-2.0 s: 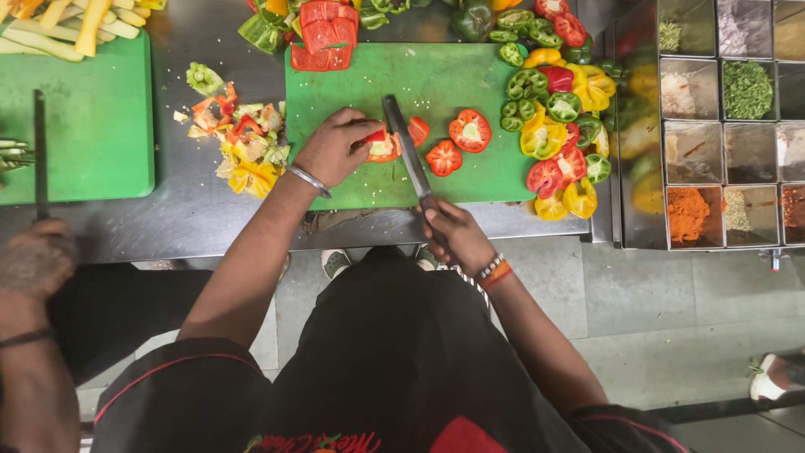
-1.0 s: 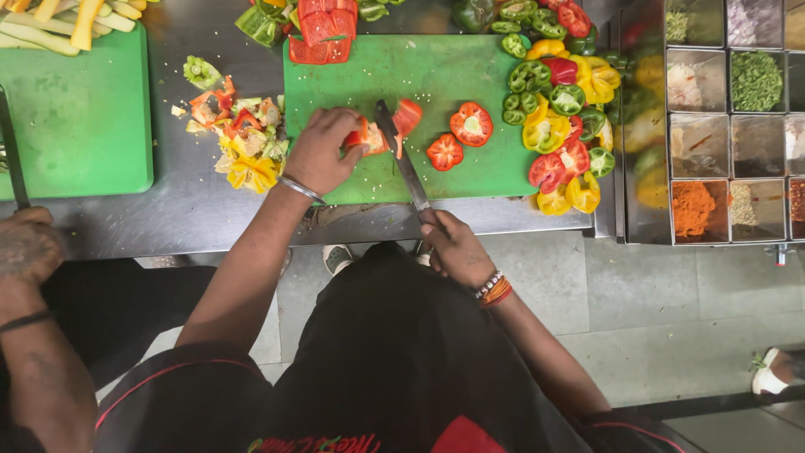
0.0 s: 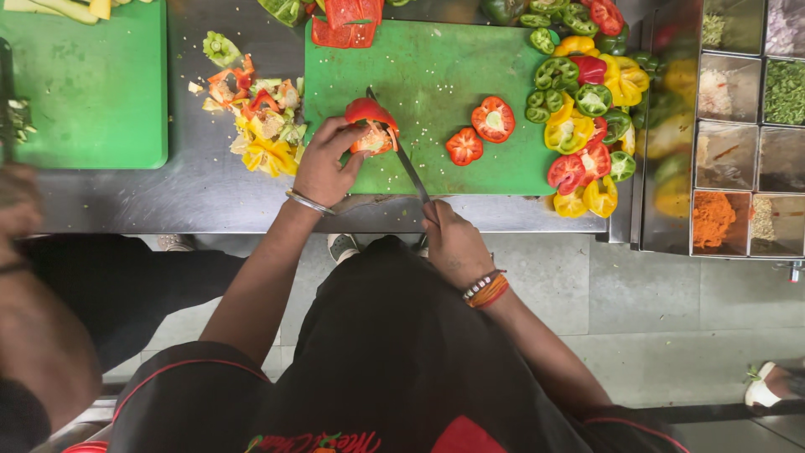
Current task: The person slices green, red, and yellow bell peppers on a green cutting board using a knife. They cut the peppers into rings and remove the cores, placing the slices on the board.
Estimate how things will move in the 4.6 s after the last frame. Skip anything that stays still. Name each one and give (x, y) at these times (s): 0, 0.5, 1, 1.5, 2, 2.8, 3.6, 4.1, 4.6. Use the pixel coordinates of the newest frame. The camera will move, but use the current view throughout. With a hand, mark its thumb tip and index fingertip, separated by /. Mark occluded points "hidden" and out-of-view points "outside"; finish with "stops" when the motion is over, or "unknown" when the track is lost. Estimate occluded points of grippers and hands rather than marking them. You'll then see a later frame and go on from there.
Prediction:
long kitchen knife: (406, 164) (401, 154) (406, 171) (392, 168) (388, 165) (403, 178) (384, 186) (371, 182) (368, 183)
red bell pepper body: (371, 127) (379, 126) (368, 130) (359, 132) (357, 131) (356, 133) (337, 137) stops
red pepper seed core: hidden hidden hidden hidden hidden (343, 150) (334, 157) stops
left hand: (366, 155)/(366, 129) (369, 157)/(356, 138) (359, 162)/(363, 138) (354, 163)/(353, 142) (353, 162)/(351, 142) (344, 165)/(333, 150) (330, 174)/(331, 152) (324, 176)/(318, 166) (327, 180)/(321, 169)
right hand: (427, 222)/(432, 209) (419, 214)/(421, 201) (425, 225)/(428, 210) (414, 221)/(418, 208) (410, 221)/(412, 209) (437, 240)/(432, 232) (412, 235)/(411, 223) (408, 238)/(407, 229) (401, 233)/(402, 222)

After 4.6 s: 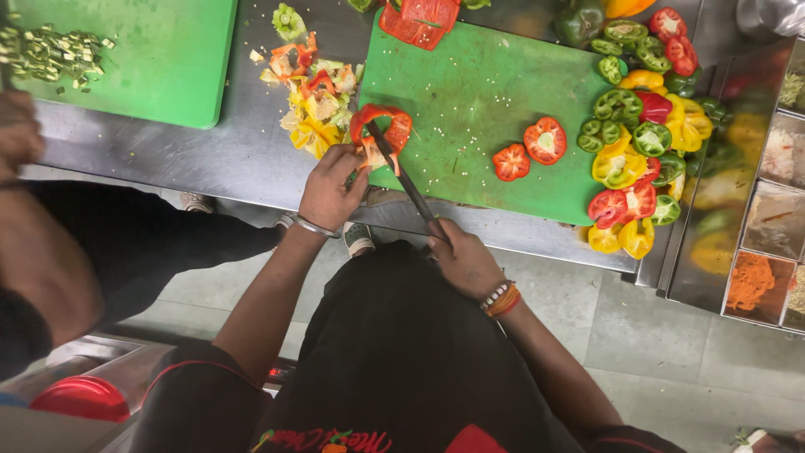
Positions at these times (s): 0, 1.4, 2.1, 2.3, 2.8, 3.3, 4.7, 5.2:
long kitchen knife: (406, 181) (469, 179) (433, 162) (441, 188) (474, 222) (499, 199) (590, 144) (643, 141)
red bell pepper body: (382, 130) (372, 115) (412, 128) (410, 122) (440, 121) outside outside outside
red pepper seed core: (374, 154) (257, 100) stops
large red pepper end slice: (545, 141) (545, 141) (545, 141) (545, 141) (545, 141) (545, 141) (597, 86) (593, 94)
small red pepper end slice: (511, 162) (511, 162) (511, 162) (511, 162) (511, 162) (511, 162) (600, 112) (599, 126)
left hand: (366, 171)/(362, 158) (367, 99)/(368, 82) (392, 131)/(389, 124) (389, 124)/(386, 117) (435, 122)/(441, 111) outside outside outside
right hand: (431, 238)/(432, 226) (478, 252)/(479, 236) (453, 232)/(459, 216) (467, 256)/(471, 242) (498, 292)/(502, 270) (509, 270)/(514, 253) (580, 199)/(582, 196) (603, 204)/(584, 206)

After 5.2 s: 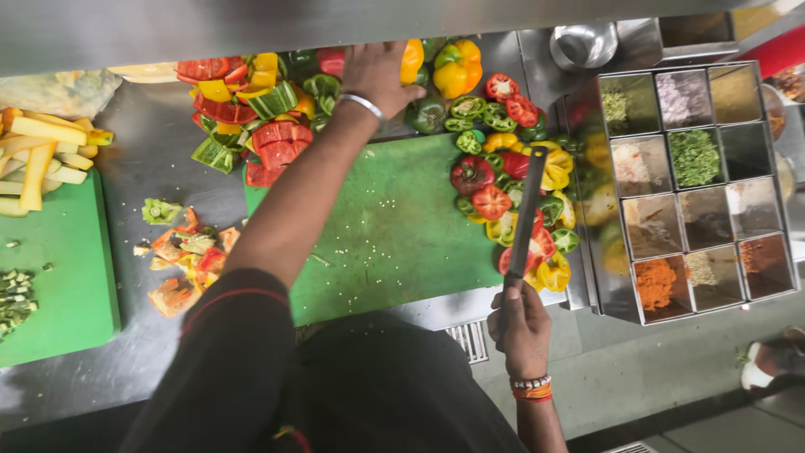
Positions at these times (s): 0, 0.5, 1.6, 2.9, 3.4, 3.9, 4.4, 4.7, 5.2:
long kitchen knife: (526, 220) (499, 235) (428, 282) (400, 286) (398, 285) (400, 293) (401, 295) (432, 319) (436, 315)
yellow bell pepper with green patch: (407, 60) (388, 180) (386, 290) (381, 280) (379, 279) (377, 278) (377, 276) (374, 282) (355, 286)
left hand: (417, 90)/(402, 27) (404, 196)/(366, 152) (392, 306)/(376, 268) (382, 290)/(370, 267) (382, 290)/(370, 265) (380, 290)/(370, 264) (378, 286)/(368, 263) (372, 291)/(357, 264) (356, 316)/(373, 252)
right hand: (513, 290)/(501, 290) (493, 302)/(482, 300) (450, 356)/(453, 333) (428, 358)/(431, 343) (422, 355)/(427, 342) (424, 362)/(431, 348) (421, 351)/(425, 337) (465, 390)/(469, 373) (471, 385)/(473, 362)

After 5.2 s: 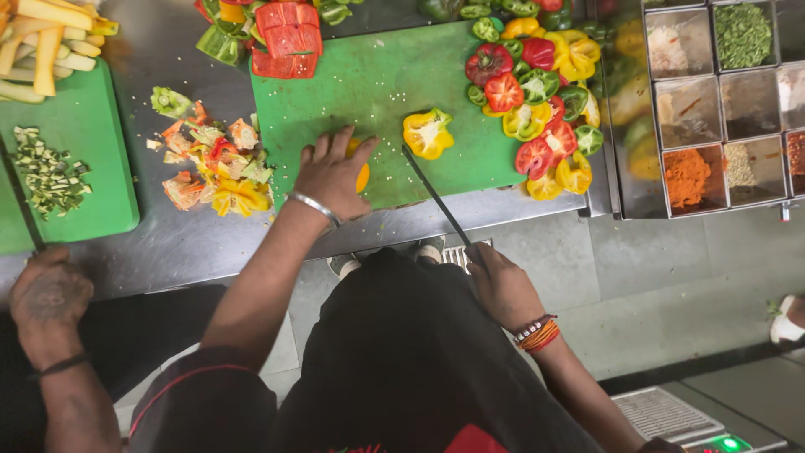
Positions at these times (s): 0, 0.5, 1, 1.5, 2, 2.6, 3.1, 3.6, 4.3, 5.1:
long kitchen knife: (438, 201) (427, 183) (401, 167) (393, 171) (380, 156) (388, 175) (411, 203) (427, 202) (414, 219) (426, 231)
yellow bell pepper with green patch: (356, 165) (373, 168) (375, 164) (375, 162) (374, 161) (376, 165) (367, 166) (343, 173) (359, 177) (367, 171)
yellow pepper lobed end slice: hidden hidden hidden hidden hidden hidden (389, 150) (379, 132) (372, 125) (372, 125)
left hand: (360, 202)/(375, 136) (390, 189)/(365, 141) (381, 186)/(360, 144) (389, 188)/(365, 150) (387, 185)/(363, 149) (388, 188)/(364, 152) (377, 182)/(351, 151) (333, 203)/(327, 174) (355, 208)/(346, 185) (364, 200)/(352, 184)
right hand: (472, 267)/(475, 247) (458, 255)/(460, 234) (433, 244)/(436, 222) (428, 247)/(430, 228) (416, 228)/(419, 215) (417, 234)/(419, 222) (439, 251)/(441, 238) (468, 271)/(470, 250) (450, 278)/(454, 257) (470, 288)/(471, 270)

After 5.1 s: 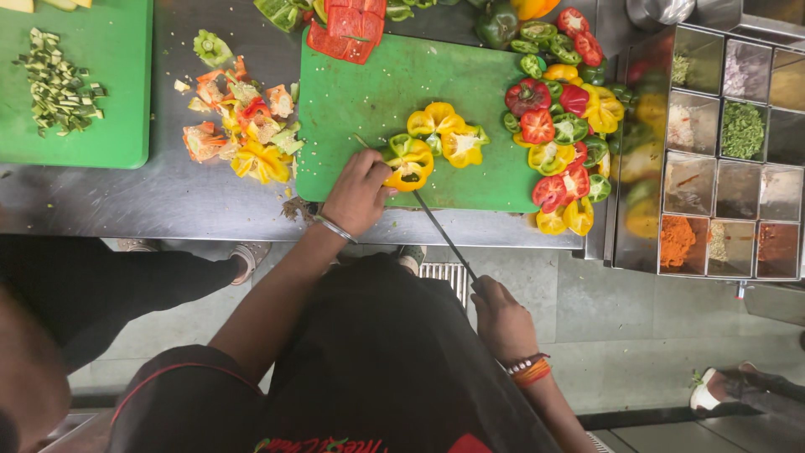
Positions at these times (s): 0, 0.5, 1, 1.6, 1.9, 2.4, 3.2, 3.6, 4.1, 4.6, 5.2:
long kitchen knife: (444, 235) (451, 199) (436, 170) (438, 149) (439, 154) (440, 166) (432, 175) (424, 166) (424, 171) (421, 171) (407, 165)
yellow bell pepper with green patch: (406, 164) (396, 150) (401, 148) (409, 142) (412, 143) (419, 145) (413, 148) (410, 147) (400, 144) stops
left hand: (395, 191)/(388, 173) (392, 142)/(371, 139) (398, 159)/(382, 139) (400, 146)/(393, 127) (404, 146)/(398, 124) (410, 151)/(404, 126) (400, 154)/(398, 125) (393, 158)/(399, 129) (388, 153)/(391, 125) (374, 154)/(384, 130) (386, 162)/(386, 122)
right hand: (476, 298)/(481, 282) (463, 274)/(468, 261) (442, 239)/(446, 229) (450, 212)/(458, 206) (449, 218)/(457, 213) (447, 224)/(456, 219) (436, 226)/(441, 218) (429, 223)/(436, 217) (427, 224)/(429, 222) (423, 224)/(421, 224) (411, 214)/(409, 217)

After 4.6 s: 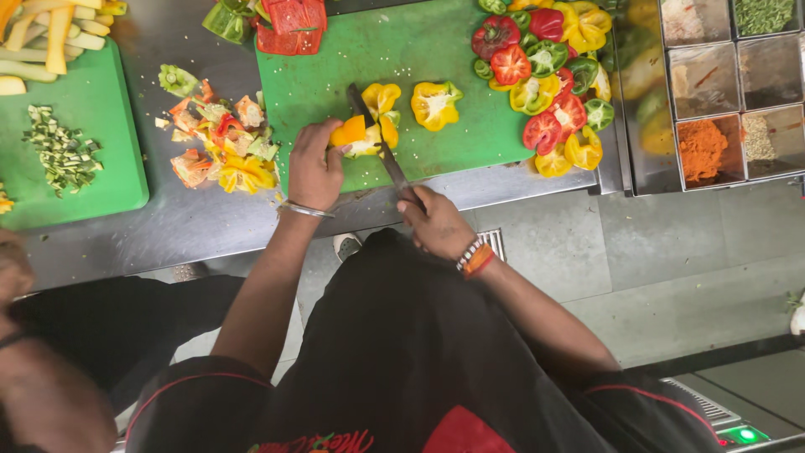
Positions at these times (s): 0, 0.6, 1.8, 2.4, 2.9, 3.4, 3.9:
long kitchen knife: (386, 154) (373, 150) (359, 157) (361, 160) (386, 179) (378, 160) (358, 158)
yellow bell pepper with green patch: (356, 136) (350, 135) (337, 147) (335, 163) (323, 161) (320, 152) (318, 155)
left hand: (338, 148)/(339, 122) (348, 152)/(335, 114) (334, 152)/(329, 146) (328, 171)/(333, 132) (321, 164)/(313, 138) (321, 156)/(305, 138) (325, 157)/(308, 143)
right hand: (399, 205)/(401, 206) (387, 198)/(388, 201) (382, 212)/(381, 210) (394, 213)/(399, 203) (434, 228)/(439, 219) (413, 226)/(415, 216) (396, 219)/(399, 209)

